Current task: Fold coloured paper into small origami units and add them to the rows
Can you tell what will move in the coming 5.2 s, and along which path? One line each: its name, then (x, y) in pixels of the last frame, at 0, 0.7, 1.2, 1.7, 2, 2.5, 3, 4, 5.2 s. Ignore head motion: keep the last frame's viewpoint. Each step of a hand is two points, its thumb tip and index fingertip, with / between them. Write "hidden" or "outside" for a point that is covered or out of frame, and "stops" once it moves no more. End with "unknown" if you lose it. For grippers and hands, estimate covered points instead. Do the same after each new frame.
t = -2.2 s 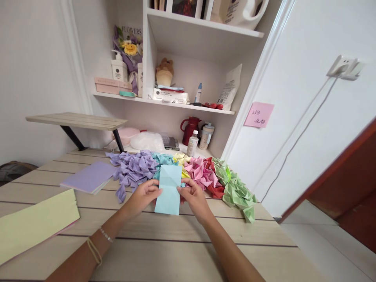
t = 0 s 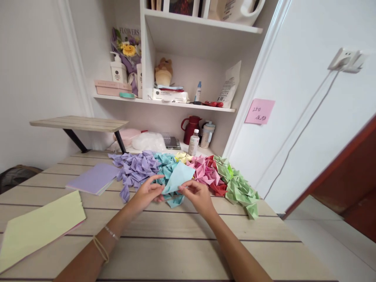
light blue origami paper: (178, 178) (173, 183) (169, 185) (171, 185) (172, 188) (170, 195) (173, 194) stops
left hand: (166, 187)/(165, 178) (167, 188)/(167, 188) (166, 187)/(167, 175) (169, 192)/(166, 177) (170, 195)/(169, 181) (172, 206)/(166, 181) (169, 194)/(169, 181) (168, 194)/(170, 187) (167, 193)/(167, 186)
right hand: (181, 189)/(181, 190) (178, 189)/(179, 194) (177, 191)/(176, 188) (180, 187)/(178, 187) (179, 189)/(177, 187) (172, 194)/(172, 186) (177, 195)/(172, 183) (177, 197)/(177, 188) (179, 198)/(176, 187)

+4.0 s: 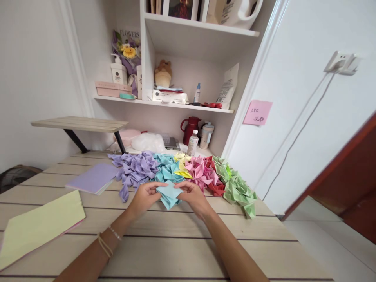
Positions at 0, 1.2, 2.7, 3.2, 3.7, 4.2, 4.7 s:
light blue origami paper: (170, 194) (170, 192) (170, 189) (169, 192) (168, 189) stops
right hand: (175, 197)/(175, 188) (177, 197)/(174, 187) (173, 194)/(172, 182) (177, 188)/(173, 186) (174, 193)/(171, 185) stops

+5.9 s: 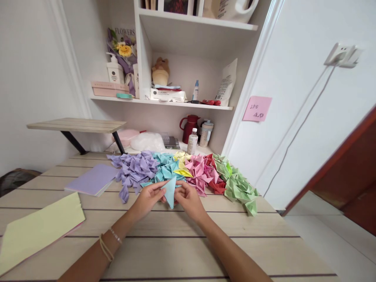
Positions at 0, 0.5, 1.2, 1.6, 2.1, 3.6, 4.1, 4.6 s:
left hand: (167, 191)/(170, 183) (167, 190)/(166, 187) (169, 197)/(168, 182) (165, 191)/(169, 190) (168, 192)/(168, 187) (169, 197)/(168, 185) (167, 194)/(169, 196) (167, 192)/(167, 188)
right hand: (172, 192)/(171, 186) (181, 192)/(173, 187) (181, 190)/(178, 185) (177, 190)/(176, 187) (175, 192)/(174, 184) (172, 197)/(172, 185) (174, 193)/(171, 195) (175, 195)/(167, 191)

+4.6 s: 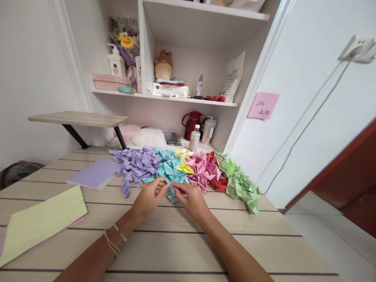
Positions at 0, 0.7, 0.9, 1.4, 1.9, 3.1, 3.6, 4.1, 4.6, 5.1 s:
light blue origami paper: (170, 186) (174, 186) (173, 186) (167, 190) (170, 186) hidden (121, 203) stops
pale yellow origami paper: (45, 218) (45, 218) (45, 218) (45, 218) (45, 218) (45, 218) (43, 222) (132, 181) (170, 179) (168, 186)
right hand: (176, 191)/(169, 187) (179, 186)/(178, 185) (177, 186)/(177, 180) (173, 195)/(171, 196) (173, 189)/(176, 184) (120, 212)/(115, 204) (59, 212)/(62, 200) (151, 171)/(150, 172) (186, 181)/(184, 178) (188, 182)/(185, 185)

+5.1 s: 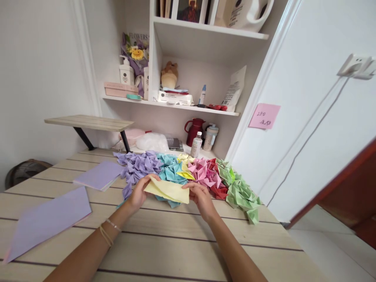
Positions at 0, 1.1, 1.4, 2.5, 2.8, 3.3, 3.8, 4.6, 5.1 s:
pale yellow origami paper: (169, 190) (169, 194) (175, 189) (169, 191) (174, 188) (176, 197) (174, 194) (172, 196) (177, 197)
left hand: (152, 178)/(158, 182) (167, 190)/(171, 187) (171, 193)/(175, 195) (164, 183)/(169, 186) (168, 192)/(168, 181) (172, 196)/(173, 188) (172, 193)/(174, 189) (169, 194)/(169, 195) (172, 198)/(174, 189)
right hand: (189, 187)/(185, 190) (175, 205)/(171, 205) (181, 192)/(180, 194) (176, 203)/(174, 194) (179, 194)/(180, 192) (183, 188)/(180, 191) (182, 189)/(181, 190) (168, 202)/(174, 183) (182, 192)/(179, 187)

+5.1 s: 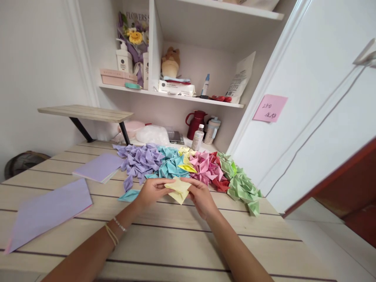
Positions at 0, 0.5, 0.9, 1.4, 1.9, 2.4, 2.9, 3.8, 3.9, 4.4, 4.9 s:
pale yellow origami paper: (178, 190) (175, 185) (174, 185) (174, 185) (174, 181) (172, 182) (171, 182) (175, 187) (175, 188) (176, 190) (173, 194)
left hand: (174, 191)/(176, 181) (168, 185)/(168, 178) (166, 178)/(166, 179) (169, 184)/(171, 178) (171, 183)/(172, 179) (174, 190)/(171, 179) (173, 187)/(171, 180) (172, 189)/(168, 183) (172, 188)/(168, 182) (174, 185)/(172, 182) (173, 185)/(174, 183)
right hand: (184, 184)/(181, 179) (186, 186)/(184, 180) (186, 182)/(183, 179) (179, 193)/(178, 178) (184, 188)/(178, 182) (180, 189)/(177, 181) (180, 188)/(176, 189) (180, 184)/(175, 186) (179, 185)/(174, 186) (178, 188)/(175, 187) (179, 193)/(175, 188)

